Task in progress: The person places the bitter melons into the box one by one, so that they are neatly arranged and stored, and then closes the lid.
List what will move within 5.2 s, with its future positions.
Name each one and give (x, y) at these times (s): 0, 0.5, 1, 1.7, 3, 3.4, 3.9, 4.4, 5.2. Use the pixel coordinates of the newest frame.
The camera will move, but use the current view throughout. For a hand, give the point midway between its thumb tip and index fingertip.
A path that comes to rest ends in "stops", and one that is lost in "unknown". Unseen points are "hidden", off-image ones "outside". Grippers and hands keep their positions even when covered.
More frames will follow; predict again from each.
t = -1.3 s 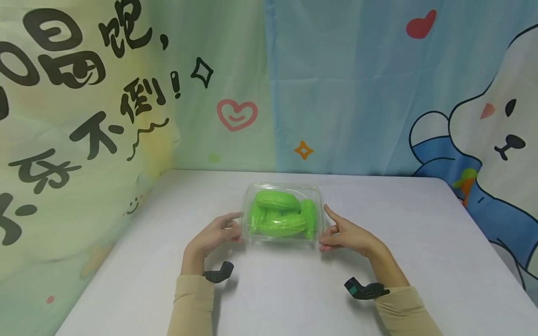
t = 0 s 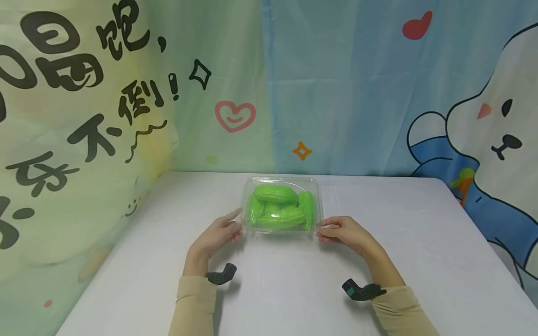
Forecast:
left hand: (249, 216) (250, 217) (249, 217) (249, 217) (248, 218) (248, 219) (248, 220) (249, 228) (248, 229)

